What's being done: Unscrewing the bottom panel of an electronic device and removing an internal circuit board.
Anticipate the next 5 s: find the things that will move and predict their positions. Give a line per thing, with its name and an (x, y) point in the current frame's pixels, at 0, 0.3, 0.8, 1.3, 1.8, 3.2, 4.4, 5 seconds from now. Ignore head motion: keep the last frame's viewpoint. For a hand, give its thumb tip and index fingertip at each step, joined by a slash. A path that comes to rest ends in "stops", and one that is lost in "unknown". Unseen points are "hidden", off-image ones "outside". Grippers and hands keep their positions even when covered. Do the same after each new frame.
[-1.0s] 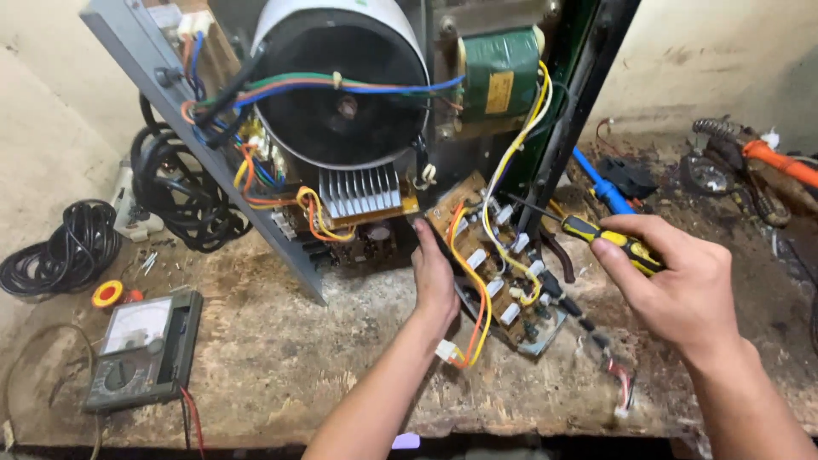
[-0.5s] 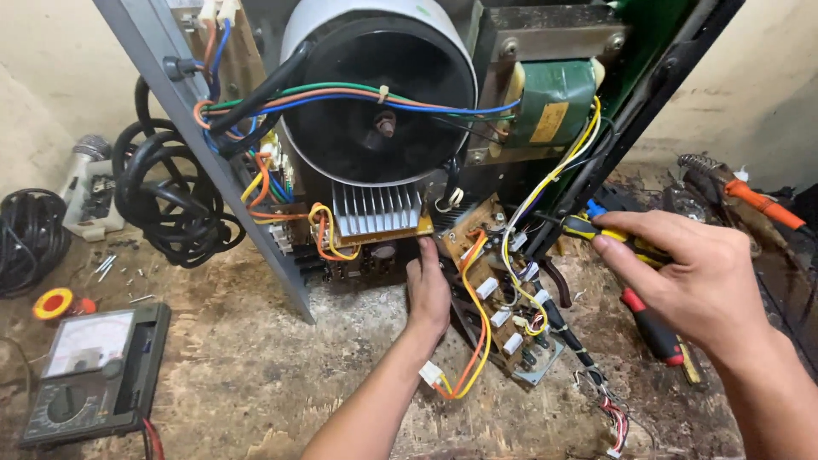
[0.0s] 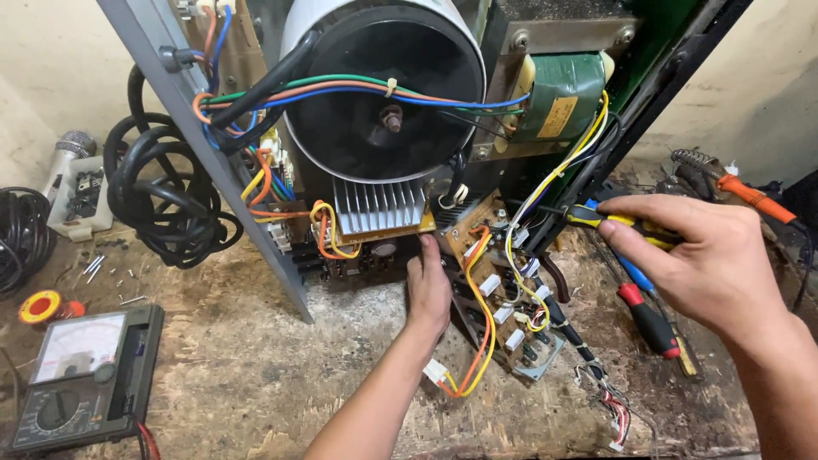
yellow and black screwdriver: (607, 220) (603, 196) (572, 183) (640, 197) (598, 217) (652, 231) (634, 248) (621, 240)
circuit board with heatsink: (496, 289) (496, 289) (498, 287) (496, 281) (463, 278) (485, 258) (476, 276) (474, 278)
left hand: (427, 235)/(420, 251) (426, 237)/(416, 251) (421, 234)/(413, 248) (450, 267)/(469, 247) (432, 255)/(425, 244) (547, 235)/(484, 211) (544, 217)/(490, 216) (548, 219)/(498, 211)
right hand: (607, 226)/(604, 211) (604, 189)/(610, 207) (589, 207)/(611, 179) (635, 203)/(662, 197) (609, 228)/(619, 227) (656, 248)/(648, 221) (634, 247)/(634, 263) (637, 250)/(634, 254)

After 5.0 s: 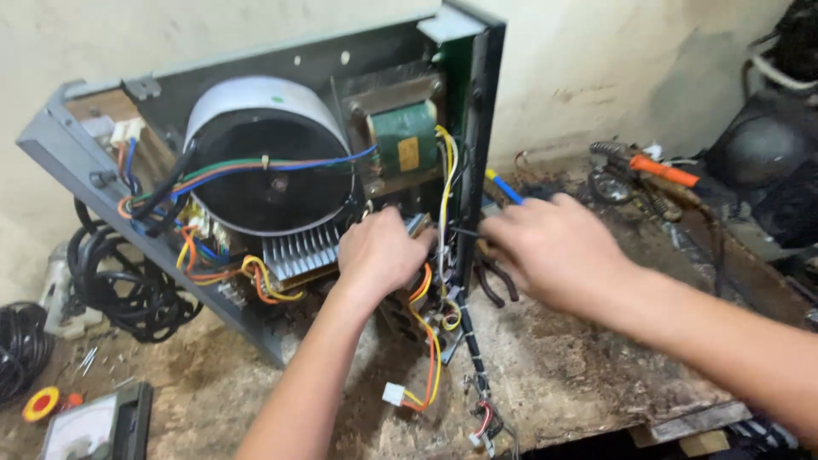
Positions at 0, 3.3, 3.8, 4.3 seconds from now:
circuit board with heatsink: (419, 296) (433, 282) stops
gray analog multimeter: (96, 437) outside outside outside
left hand: (429, 232)/(399, 234) (143, 424)/(103, 409) (101, 426)/(75, 412) (138, 401)/(141, 394)

